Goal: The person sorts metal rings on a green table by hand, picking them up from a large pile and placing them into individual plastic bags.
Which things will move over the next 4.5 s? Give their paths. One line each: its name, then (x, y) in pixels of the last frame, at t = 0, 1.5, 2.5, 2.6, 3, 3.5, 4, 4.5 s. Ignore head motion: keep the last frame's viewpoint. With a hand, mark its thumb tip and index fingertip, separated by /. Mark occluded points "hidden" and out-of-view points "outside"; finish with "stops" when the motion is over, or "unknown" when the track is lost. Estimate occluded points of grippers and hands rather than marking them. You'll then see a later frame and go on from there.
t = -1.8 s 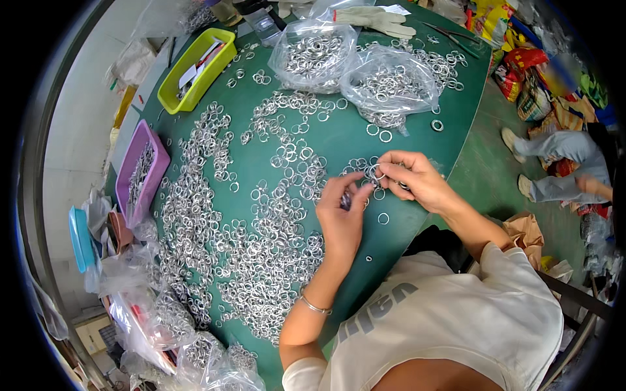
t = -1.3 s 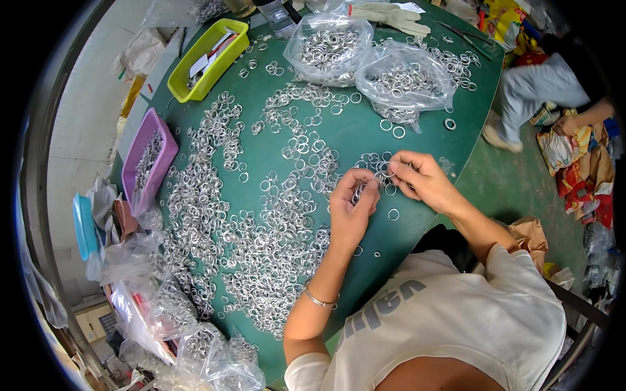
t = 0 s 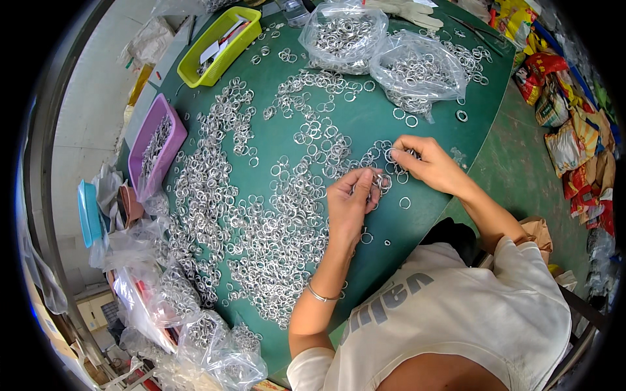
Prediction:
bunch of silver metal rings: (411, 155) (408, 164) (411, 176) (410, 177) (405, 177) (395, 152) (392, 156) (394, 167)
bunch of silver metal rings: (366, 191) (355, 192) (355, 203) (353, 201) (348, 193) (332, 190) (342, 189) (342, 191)
left hand: (370, 170)/(381, 173) (378, 179)/(374, 171) (368, 177)/(367, 172) (367, 175)/(368, 171) (366, 176)/(371, 181) (346, 174)/(350, 168) (357, 175)/(355, 162) (355, 176)/(357, 163)
right hand: (394, 155)/(399, 161) (389, 162)/(389, 159) (385, 174)/(382, 167) (385, 173)/(384, 168) (386, 175)/(382, 171) (381, 147)/(378, 155) (378, 151)/(374, 157) (376, 157)/(373, 165)

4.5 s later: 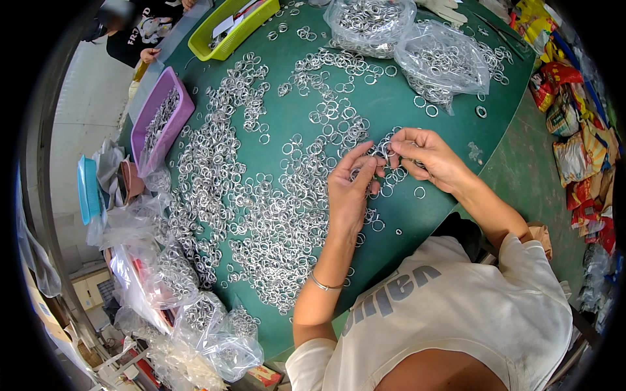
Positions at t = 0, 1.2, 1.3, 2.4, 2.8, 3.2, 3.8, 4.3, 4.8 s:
bunch of silver metal rings: (413, 154) (408, 159) (411, 158) (408, 180) (411, 167) (414, 161) (418, 184) (420, 181) (421, 186)
bunch of silver metal rings: (357, 175) (366, 185) (368, 187) (361, 187) (361, 195) (363, 201) (366, 211) (368, 216) (364, 223)
left hand: (372, 160)/(374, 147) (366, 154)/(381, 159) (369, 156)/(382, 159) (383, 170)/(382, 171) (378, 174)/(376, 174) (379, 185)/(377, 176) (382, 192)/(382, 185) (382, 189)/(382, 189) (379, 198)/(381, 203)
right hand: (396, 142)/(392, 150) (388, 166)/(380, 155) (389, 162)/(384, 155) (389, 174)/(384, 166) (389, 167)/(385, 172) (392, 165)/(392, 166) (390, 183)/(390, 175) (396, 182)/(395, 173) (398, 192)/(392, 182)

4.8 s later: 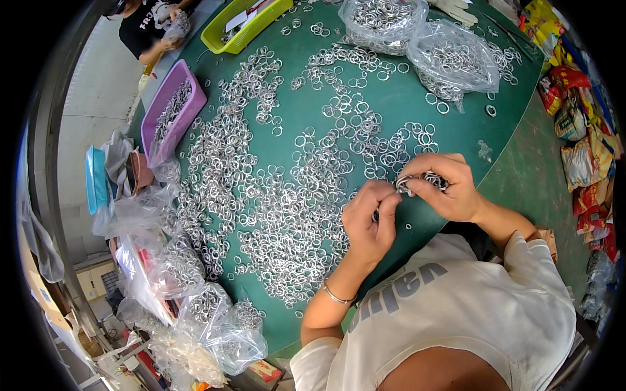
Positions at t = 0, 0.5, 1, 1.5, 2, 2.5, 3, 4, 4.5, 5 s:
bunch of silver metal rings: (432, 180) (431, 186) (425, 191) (421, 171) (417, 185) (414, 186) (417, 184) (410, 198) (415, 203) (419, 209)
bunch of silver metal rings: (376, 215) (380, 221) (350, 237) (382, 214) (369, 205) (367, 206) (370, 215) (362, 214) hidden hidden
left hand: (391, 190)/(393, 196) (400, 199)/(395, 203) (359, 202)/(360, 201) (402, 197)/(394, 190) (388, 190)/(385, 178) (388, 188)/(386, 184) (369, 187)/(380, 190) (382, 208)/(379, 201) (384, 208)/(382, 199) (388, 217)/(384, 215)
right hand: (409, 184)/(404, 175) (408, 192)/(404, 185) (404, 194)/(402, 183) (404, 175)/(402, 177) (399, 190)/(400, 185) (399, 187)/(400, 177) (395, 191)/(397, 188) (395, 203)/(394, 193) (395, 198)/(391, 189) (393, 209)/(387, 200)

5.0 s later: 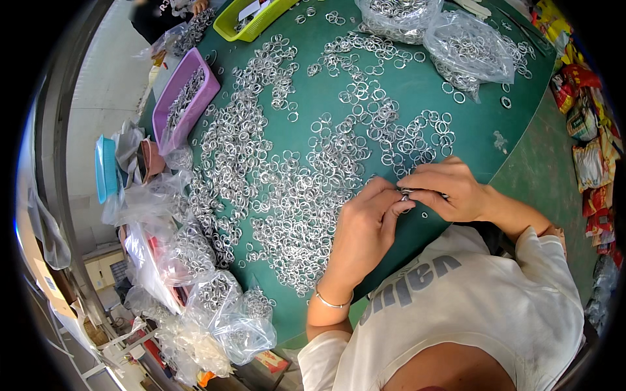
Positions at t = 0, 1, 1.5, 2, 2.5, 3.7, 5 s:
bunch of silver metal rings: (438, 195) (433, 191) (426, 195) (414, 189) (407, 195) (390, 180) (390, 201)
bunch of silver metal rings: hidden hidden (374, 216) (367, 215) (359, 214) hidden (339, 229)
left hand: (406, 202)/(403, 200) (397, 196)/(398, 194) (393, 196)/(396, 196) (379, 195)/(379, 193) (375, 197)/(380, 202) (356, 192)/(362, 193) (357, 216)/(362, 221)
right hand: (412, 193)/(406, 184) (412, 192)/(406, 185) (408, 197)/(399, 191) (391, 190)/(389, 182) (387, 202)/(385, 197) (370, 189)/(381, 190) (374, 222)/(375, 212)

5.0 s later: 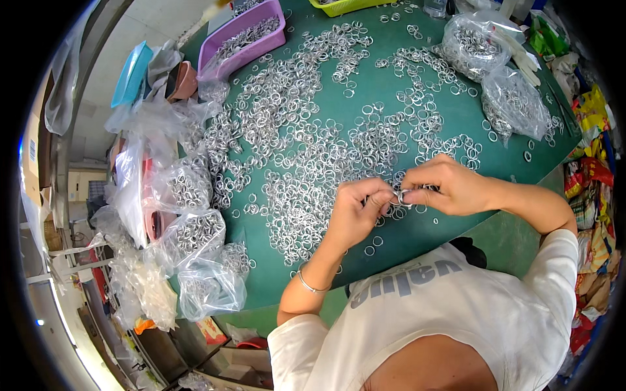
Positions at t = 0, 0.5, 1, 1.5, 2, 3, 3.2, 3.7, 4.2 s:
bunch of silver metal rings: (426, 188) (415, 180) (409, 196) (416, 218) (406, 202) (416, 212) hidden hidden hidden
bunch of silver metal rings: (366, 201) hidden hidden hidden hidden (384, 223) (381, 234) (378, 239) hidden
left hand: (387, 195)/(390, 201) (376, 186)/(382, 186) (383, 189)/(385, 195) (389, 208)/(390, 211) (381, 196)/(383, 200) (384, 208)/(389, 219) (381, 208)/(388, 227) (378, 208)/(384, 229) (382, 214)/(380, 226)
right hand: (408, 201)/(409, 194) (397, 187)/(411, 196) (390, 186)/(400, 198) (398, 202)/(403, 225) (388, 188)/(394, 207) (398, 213)/(408, 215) (399, 216)/(409, 220) (395, 218)/(404, 221) (391, 216)/(403, 217)

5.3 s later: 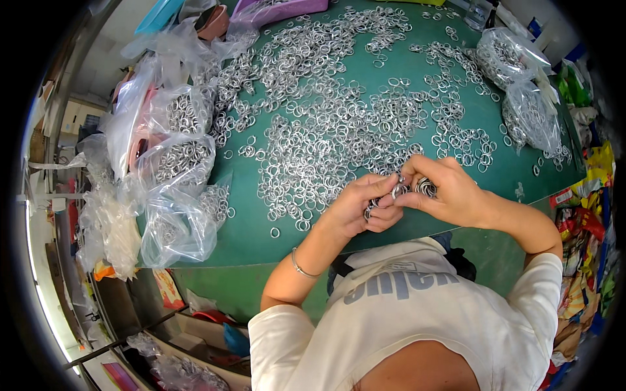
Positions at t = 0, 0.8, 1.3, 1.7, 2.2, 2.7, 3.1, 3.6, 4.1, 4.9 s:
bunch of silver metal rings: (424, 187) (428, 186) (433, 197) (435, 194) (436, 190) (438, 187) (436, 172) (448, 157) (454, 153) (479, 133)
bunch of silver metal rings: (371, 207) (385, 207) (373, 209) (369, 209) (364, 209) (360, 209) (348, 175) (368, 178) (372, 169) (383, 161)
left hand: (389, 168)/(380, 203) (402, 192)/(398, 182) (396, 193)/(396, 202) (397, 196)/(397, 206) (397, 202)/(395, 206) (374, 180)/(382, 199) (357, 156)/(367, 150) (374, 154)/(389, 155) (361, 137)/(377, 140) (378, 138)/(387, 134)
right hand: (398, 200)/(407, 181) (408, 180)/(413, 192) (409, 196)/(414, 195) (408, 200)/(416, 206) (413, 199)/(417, 205) (436, 182)/(436, 189) (424, 149)/(418, 162) (442, 129)/(443, 140) (453, 124)/(453, 135) (474, 109)/(468, 118)

